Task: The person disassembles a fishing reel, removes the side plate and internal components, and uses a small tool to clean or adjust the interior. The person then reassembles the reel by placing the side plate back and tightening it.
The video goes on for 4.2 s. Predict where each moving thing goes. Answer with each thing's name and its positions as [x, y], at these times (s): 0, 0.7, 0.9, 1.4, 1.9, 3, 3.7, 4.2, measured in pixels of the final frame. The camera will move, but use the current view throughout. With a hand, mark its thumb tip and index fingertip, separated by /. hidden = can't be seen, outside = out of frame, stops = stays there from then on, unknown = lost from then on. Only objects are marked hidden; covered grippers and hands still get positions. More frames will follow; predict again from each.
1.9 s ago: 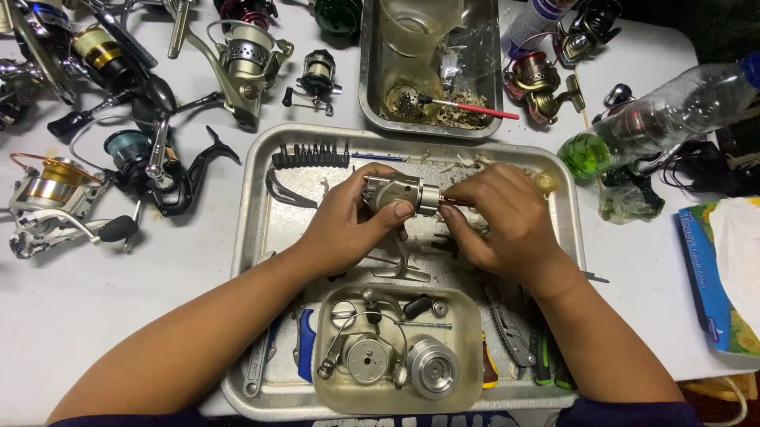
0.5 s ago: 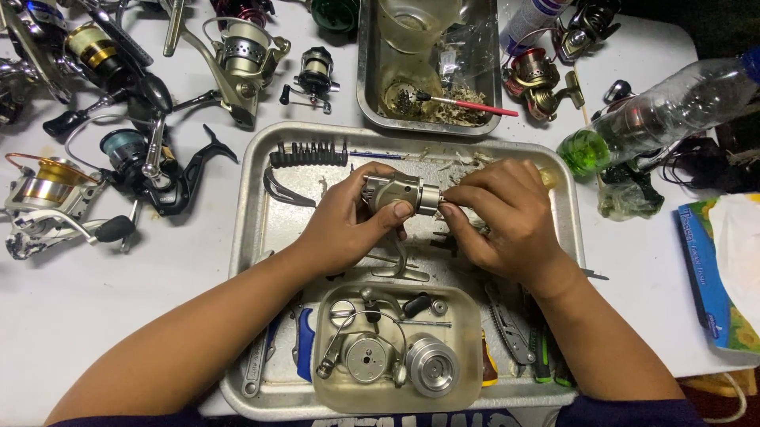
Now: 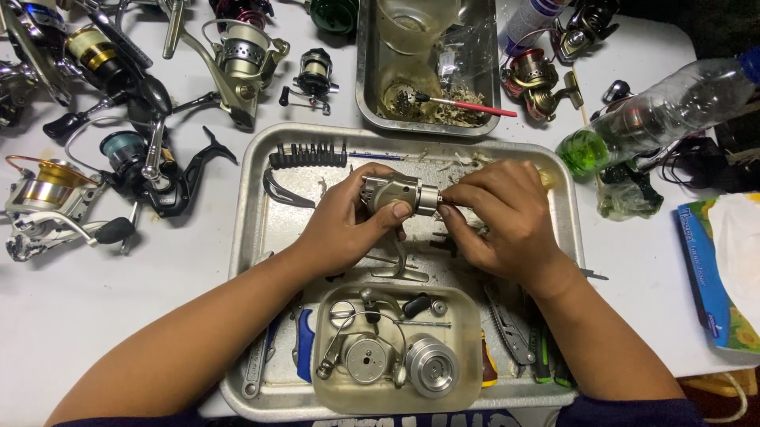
silver spinning reel body: [399, 197] [399, 198] [399, 198] [400, 197] [400, 198] [399, 195] [397, 212] [411, 219]
left hand: [401, 209]/[400, 187] [403, 210]/[402, 190] [403, 210]/[402, 189] [404, 211]/[405, 190] [404, 212]/[404, 191] [404, 206]/[402, 188] [383, 178]/[418, 183] [392, 191]/[421, 194]
right hand: [442, 201]/[442, 195] [441, 204]/[442, 198] [441, 203]/[441, 200] [440, 204]/[441, 202] [440, 205]/[441, 201] [447, 203]/[447, 181] [414, 221]/[411, 198] [455, 229]/[461, 216]

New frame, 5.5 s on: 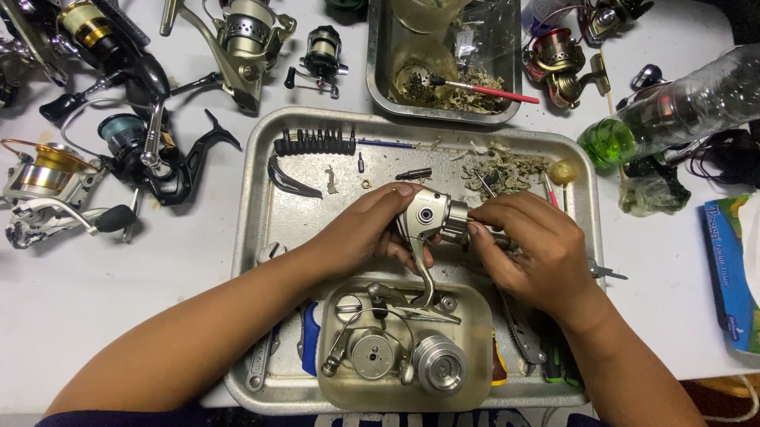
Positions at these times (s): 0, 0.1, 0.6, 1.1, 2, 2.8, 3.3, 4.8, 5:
left hand: [410, 191]/[437, 196] [410, 191]/[437, 198] [412, 192]/[437, 197] [409, 191]/[436, 196] [408, 191]/[436, 197] [409, 192]/[439, 198] [407, 192]/[437, 198] [438, 282]/[438, 202] [435, 285]/[433, 205]

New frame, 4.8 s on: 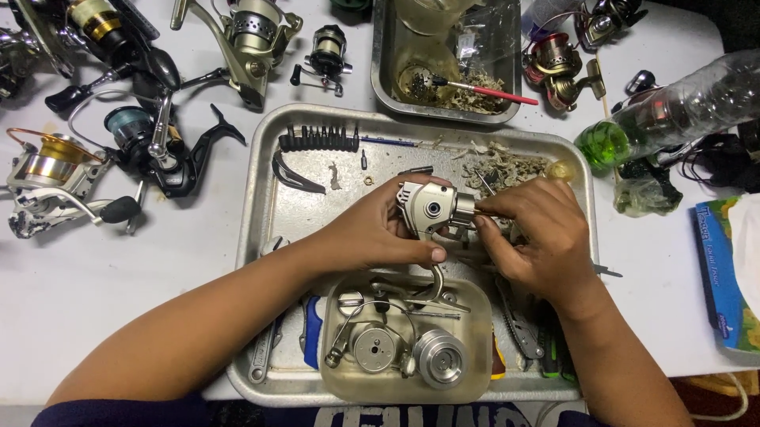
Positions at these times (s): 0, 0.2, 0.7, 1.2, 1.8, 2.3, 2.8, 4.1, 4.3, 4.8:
left hand: [442, 273]/[441, 197] [439, 277]/[436, 200] [434, 261]/[435, 191] [429, 247]/[434, 184] [435, 241]/[445, 176] stops

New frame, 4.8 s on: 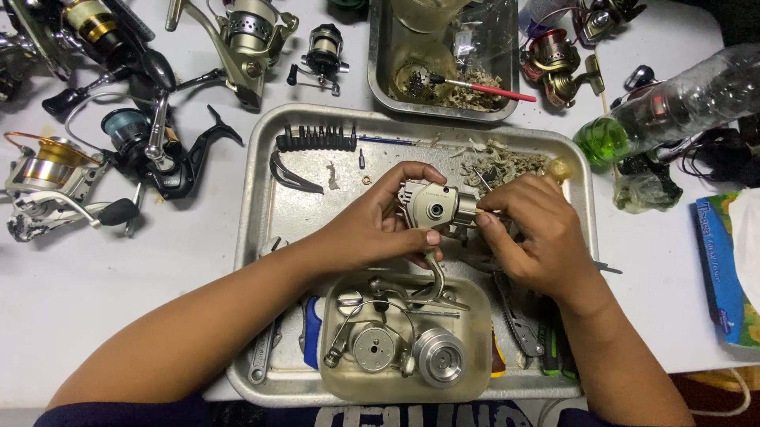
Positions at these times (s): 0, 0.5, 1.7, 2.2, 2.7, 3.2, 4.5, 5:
silver spinning reel body: [435, 210] [435, 209] [437, 212] [435, 211] [441, 207] [454, 206] [443, 201] [442, 201]
left hand: [435, 240]/[443, 178] [434, 241]/[442, 178] [434, 244]/[442, 182] [432, 241]/[441, 180] [410, 212]/[448, 181] [429, 242]/[451, 173] [420, 206]/[439, 170] [422, 203]/[441, 170]
right hand: [479, 210]/[476, 210] [477, 214]/[476, 210] [485, 207]/[478, 219] [479, 213]/[475, 208] [481, 209]/[477, 200] [493, 203]/[478, 205] [478, 202]/[481, 195] [478, 197]/[475, 198]

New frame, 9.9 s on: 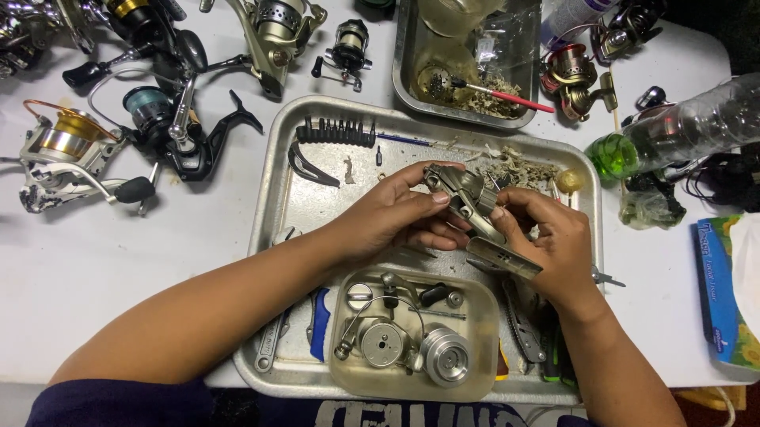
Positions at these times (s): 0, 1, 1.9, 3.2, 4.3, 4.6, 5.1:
silver spinning reel body: [464, 198] [465, 199] [466, 201] [465, 204] [451, 199] stops
left hand: [444, 197]/[464, 170] [442, 199]/[462, 174] [444, 200]/[463, 173] [445, 205]/[467, 174] [448, 221]/[459, 195] [447, 213]/[445, 207] [448, 216]/[455, 200]
right hand: [499, 200]/[497, 196] [500, 201]/[494, 200] [499, 203]/[489, 201] [505, 205]/[486, 211] [491, 207]/[490, 203] [488, 211]/[486, 204] [495, 212]/[486, 213]

